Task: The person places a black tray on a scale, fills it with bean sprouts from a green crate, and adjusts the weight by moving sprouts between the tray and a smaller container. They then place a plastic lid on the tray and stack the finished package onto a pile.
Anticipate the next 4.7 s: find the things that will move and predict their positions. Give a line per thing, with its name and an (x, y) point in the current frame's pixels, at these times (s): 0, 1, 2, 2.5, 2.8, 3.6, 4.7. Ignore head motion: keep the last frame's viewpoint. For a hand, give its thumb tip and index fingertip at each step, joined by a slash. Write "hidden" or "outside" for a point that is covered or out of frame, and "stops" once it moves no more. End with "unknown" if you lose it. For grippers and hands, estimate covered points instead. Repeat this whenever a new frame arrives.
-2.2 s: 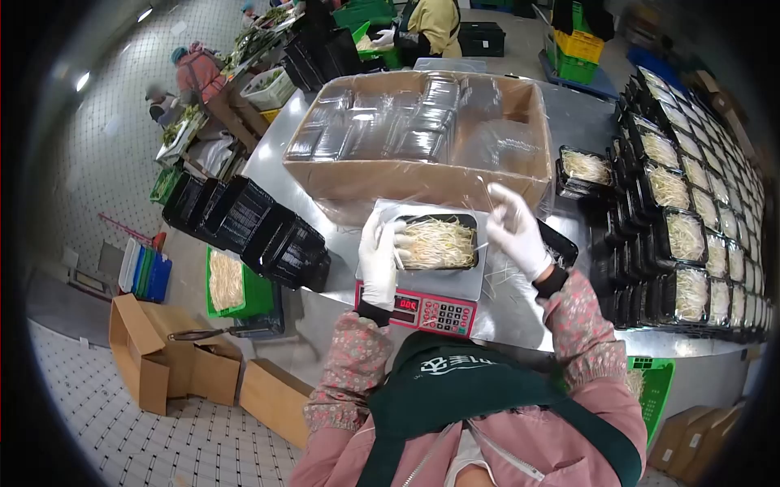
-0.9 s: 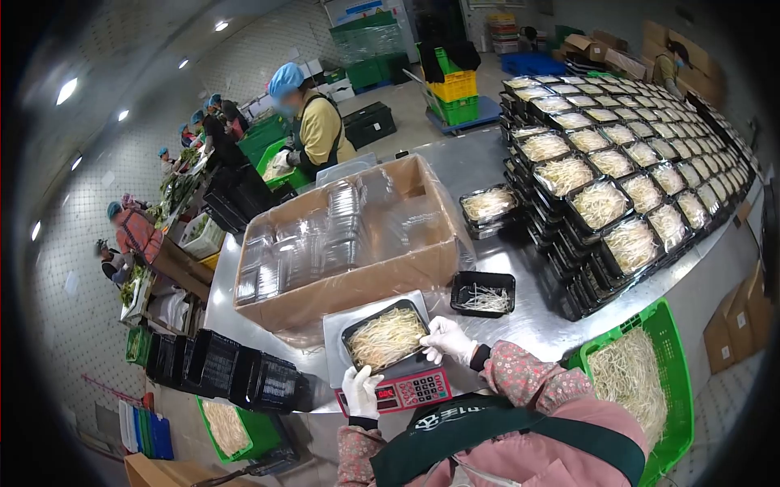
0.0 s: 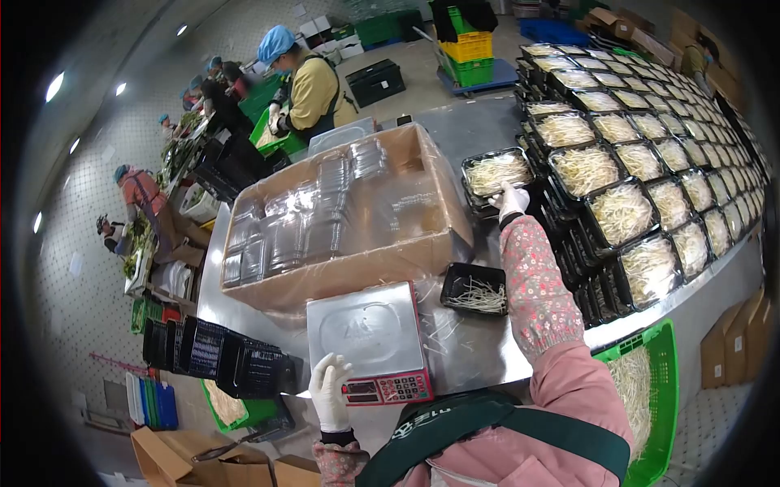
black plastic tray: hidden (238, 367) (527, 338) (533, 329) stops
left hand: (330, 368)/(332, 356) (239, 376)/(235, 382) (515, 365)/(525, 362) (614, 410)/(619, 400) (612, 405)/(615, 398) (625, 401)/(640, 388) (603, 415)/(612, 400)
right hand: (501, 179)/(506, 180) (512, 296)/(508, 295) (553, 437)/(555, 432) (634, 446)/(644, 453) (629, 433)/(651, 435) (636, 419)/(653, 409) (608, 432)/(624, 419)

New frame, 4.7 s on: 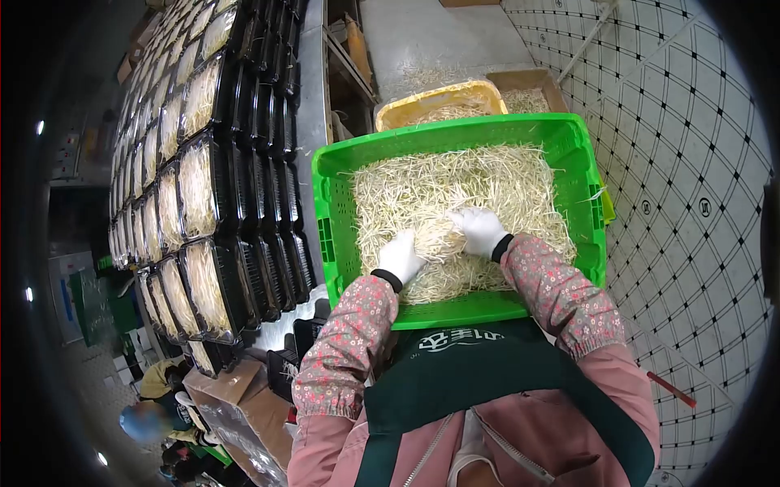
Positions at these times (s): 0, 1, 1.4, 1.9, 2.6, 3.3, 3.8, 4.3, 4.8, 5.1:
black plastic tray: (308, 338) (308, 338) (308, 338) (308, 338) (308, 338) (308, 338) (319, 348) (312, 393) (281, 464) (313, 463)
bunch of bean sprouts: hidden hidden hidden hidden hidden hidden (392, 236) (412, 249) (316, 370) (305, 459)
left hand: (428, 256)/(414, 238) (420, 261)/(395, 203) (404, 260)/(396, 247) (405, 271)/(383, 217) (411, 259)/(408, 225) (294, 391)/(279, 392) (326, 369)/(323, 365) (306, 415)/(304, 409) (294, 451)/(269, 459) (310, 467)/(295, 467)
right hand: (462, 238)/(450, 214) (456, 252)/(428, 188) (475, 199)/(475, 193) (447, 233)/(420, 174) (431, 183)/(427, 167) (414, 305)/(375, 249) (413, 253)/(388, 200) (425, 268)/(409, 224) (341, 366)/(313, 356) (310, 459)/(297, 460)

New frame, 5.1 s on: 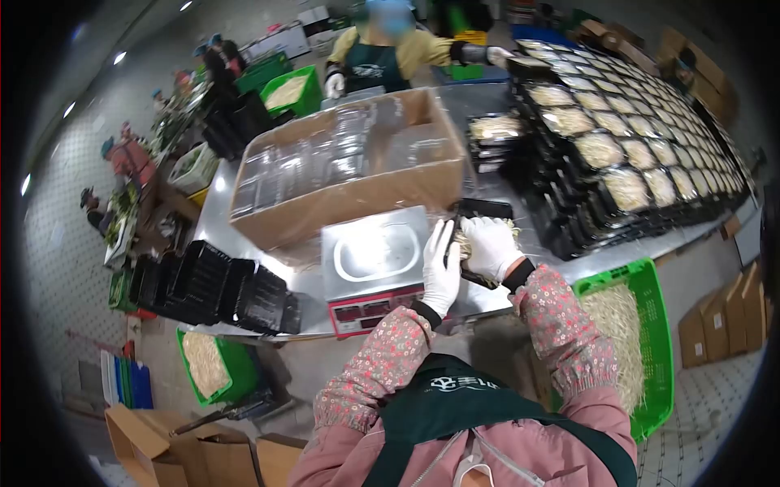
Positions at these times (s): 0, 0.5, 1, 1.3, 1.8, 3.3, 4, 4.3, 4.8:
black plastic tray: (477, 253) (374, 240) (378, 234) (378, 232) (381, 232) (353, 255) (376, 226) stops
bunch of bean sprouts: (483, 243) (380, 237) (385, 234) (385, 231) (382, 233) (360, 255) (383, 225) (373, 229) (373, 229)
clear plastic lid: hidden hidden hidden hidden hidden hidden (417, 137) (414, 145) (391, 138)
left hand: (454, 246)/(447, 223) (372, 247)/(363, 222) (376, 240)/(371, 220) (374, 239)/(365, 216) (361, 235)/(346, 211) (347, 250)/(349, 240) (371, 222)/(364, 205) (317, 237)/(313, 226) (307, 227)/(302, 217)
right hand: (469, 248)/(467, 230) (369, 261)/(364, 226) (411, 231)/(414, 224) (457, 189)/(459, 187) (427, 205)/(436, 177) (376, 227)/(367, 216) (407, 150)/(414, 141) (403, 155)/(406, 152) (413, 147)/(414, 128)

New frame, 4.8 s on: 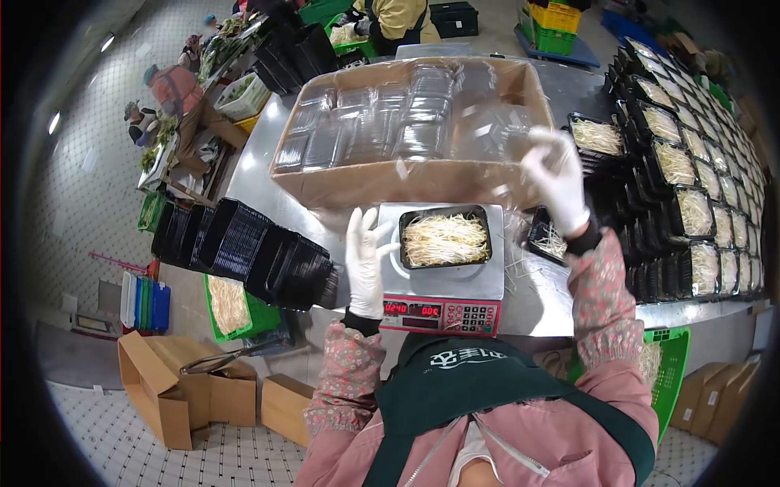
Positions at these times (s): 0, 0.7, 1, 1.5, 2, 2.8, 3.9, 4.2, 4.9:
black plastic tray: (445, 237) (444, 238) (444, 237) (446, 238) (552, 154) (606, 123) stops
bunch of bean sprouts: (445, 239) (443, 239) (444, 239) (446, 240) (551, 154) (607, 121) stops
clear plastic lid: (500, 140) (444, 235) (445, 236) (448, 236) (551, 152) (607, 120) stops
black plastic tray: hidden hidden hidden hidden hidden (303, 265) (574, 294) (576, 301) (608, 278)
left hand: (368, 233)/(363, 211) (405, 225)/(405, 221) (405, 222)/(403, 220) (406, 263)/(401, 258) (454, 237)/(448, 212) (345, 259)/(331, 245) (555, 320)/(564, 320) (561, 326)/(574, 319) (605, 435)/(620, 426)
right hand: (526, 162)/(533, 138) (474, 212)/(475, 207) (475, 212)/(480, 210) (482, 266)/(491, 264) (579, 150)/(587, 156) (622, 168)/(611, 168) (550, 358)/(550, 356) (574, 423)/(576, 420) (565, 469)/(593, 449)

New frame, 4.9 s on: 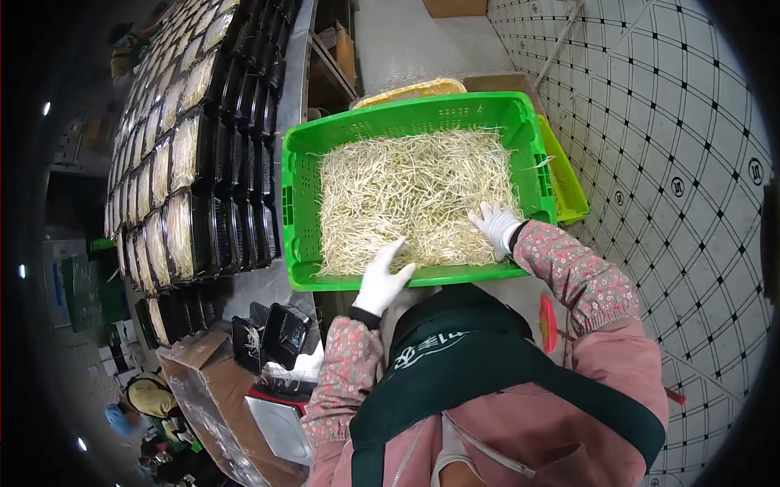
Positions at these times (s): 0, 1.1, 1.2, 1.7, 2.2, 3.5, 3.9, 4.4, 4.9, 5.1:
left hand: (412, 267)/(401, 239) (442, 245)/(449, 220) (405, 239)/(424, 212) (349, 210)/(337, 180) (353, 196)/(345, 173) (354, 235)/(355, 194) (369, 209)/(358, 178) (345, 227)/(347, 204) (332, 222)/(331, 220) (300, 246)/(300, 233)
right hand: (500, 256)/(473, 214) (494, 230)/(483, 217) (462, 216)/(440, 206) (418, 161)/(414, 137) (394, 175)/(392, 159) (381, 210)/(355, 160) (403, 190)/(394, 171) (380, 140)/(387, 130) (349, 217)/(349, 166) (349, 256)/(325, 195)

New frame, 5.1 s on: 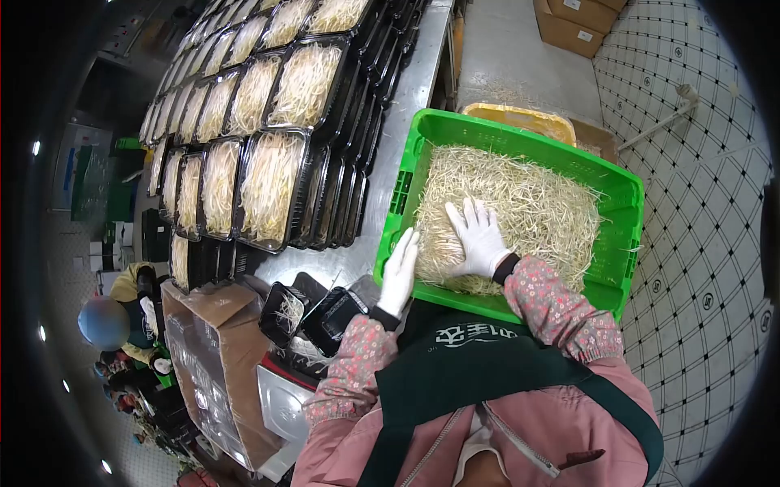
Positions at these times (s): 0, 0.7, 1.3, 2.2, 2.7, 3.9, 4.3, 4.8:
black plastic tray: (335, 320) (337, 318) (319, 328) (274, 419) stops
bunch of bean sprouts: hidden (463, 221) (443, 239) (266, 416) (274, 430) (271, 425) (273, 417) (271, 416)
left hand: (413, 247)/(411, 230) (310, 355)/(298, 357) (298, 359)/(291, 357) (281, 437)/(264, 440) (279, 432)/(264, 429) (272, 461)/(264, 460) (278, 421)/(258, 417) (283, 419)/(260, 416)
right hand: (454, 271)/(455, 202) (469, 240)/(468, 198) (464, 259)/(446, 208) (287, 429)/(273, 428) (288, 427)/(260, 422) (266, 325)/(246, 313) (283, 406)/(259, 402) (259, 397)/(259, 390)

